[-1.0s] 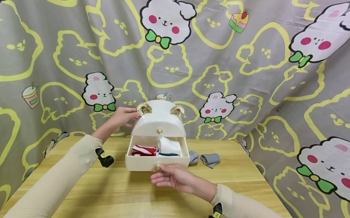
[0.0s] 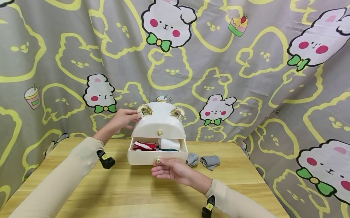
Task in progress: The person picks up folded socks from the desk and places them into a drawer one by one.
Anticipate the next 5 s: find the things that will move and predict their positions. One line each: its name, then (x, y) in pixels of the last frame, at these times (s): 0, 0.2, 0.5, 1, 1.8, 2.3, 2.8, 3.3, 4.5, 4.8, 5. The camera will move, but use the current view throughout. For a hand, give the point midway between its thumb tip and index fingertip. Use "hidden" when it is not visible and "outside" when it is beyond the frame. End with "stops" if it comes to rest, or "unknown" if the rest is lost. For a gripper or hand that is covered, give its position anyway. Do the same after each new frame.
white rectangular drawer with gold knob: (157, 157) (158, 156) (158, 154) (157, 151) (158, 146) stops
right hand: (155, 163) (155, 161) (156, 159) (156, 156) (157, 150) (158, 148) (158, 148) (159, 150) (156, 160) stops

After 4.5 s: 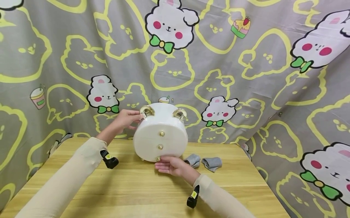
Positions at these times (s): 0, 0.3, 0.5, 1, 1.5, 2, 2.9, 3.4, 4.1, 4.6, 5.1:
white curved drawer with gold knob: (159, 157) (159, 158) (159, 158) (159, 158) (159, 157) (159, 157) (159, 160) (159, 164) (159, 168) (160, 170) (159, 172)
right hand: (158, 160) (158, 160) (158, 160) (157, 160) (157, 159) (157, 159) (158, 165) (158, 171) (158, 177) (158, 180) (158, 184)

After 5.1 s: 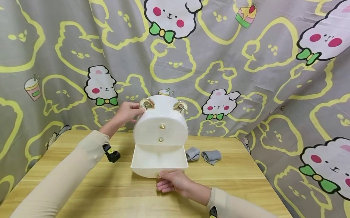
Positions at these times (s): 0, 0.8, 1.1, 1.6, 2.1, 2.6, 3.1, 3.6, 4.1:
right hand: (157, 178) (158, 184) (164, 171) (188, 141) (196, 141) (194, 148) (192, 152) (194, 155) (193, 155)

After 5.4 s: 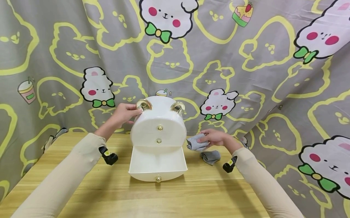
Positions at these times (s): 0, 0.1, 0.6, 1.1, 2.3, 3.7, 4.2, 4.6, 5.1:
folded gray sock: (197, 142) (198, 142) (188, 143) (168, 151) (151, 161) stops
right hand: (198, 141) (198, 140) (189, 142) (176, 149) (155, 159) (157, 163) (157, 163) (161, 159) (173, 153)

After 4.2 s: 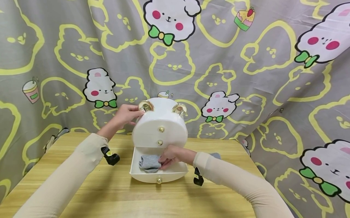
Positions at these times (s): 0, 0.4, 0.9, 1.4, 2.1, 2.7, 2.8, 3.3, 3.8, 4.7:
folded gray sock: (215, 156) (215, 156) (215, 156) (215, 156) (215, 156) (212, 160) (212, 160) (213, 160) (212, 161) (207, 162)
right hand: (159, 164) (162, 160) (174, 155) (204, 145) (215, 152) (216, 158) (216, 158) (216, 160) (216, 160) (207, 160)

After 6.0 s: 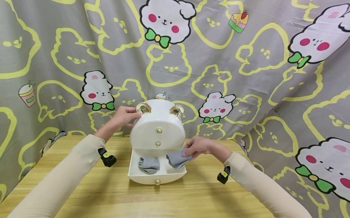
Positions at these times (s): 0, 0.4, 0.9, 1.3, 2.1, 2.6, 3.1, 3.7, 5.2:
folded gray sock: (179, 158) (173, 161) (171, 162) (168, 163) stops
right hand: (183, 156) (178, 159) (177, 158) (176, 160) (171, 161) (171, 162) (172, 161) (178, 164) (156, 185)

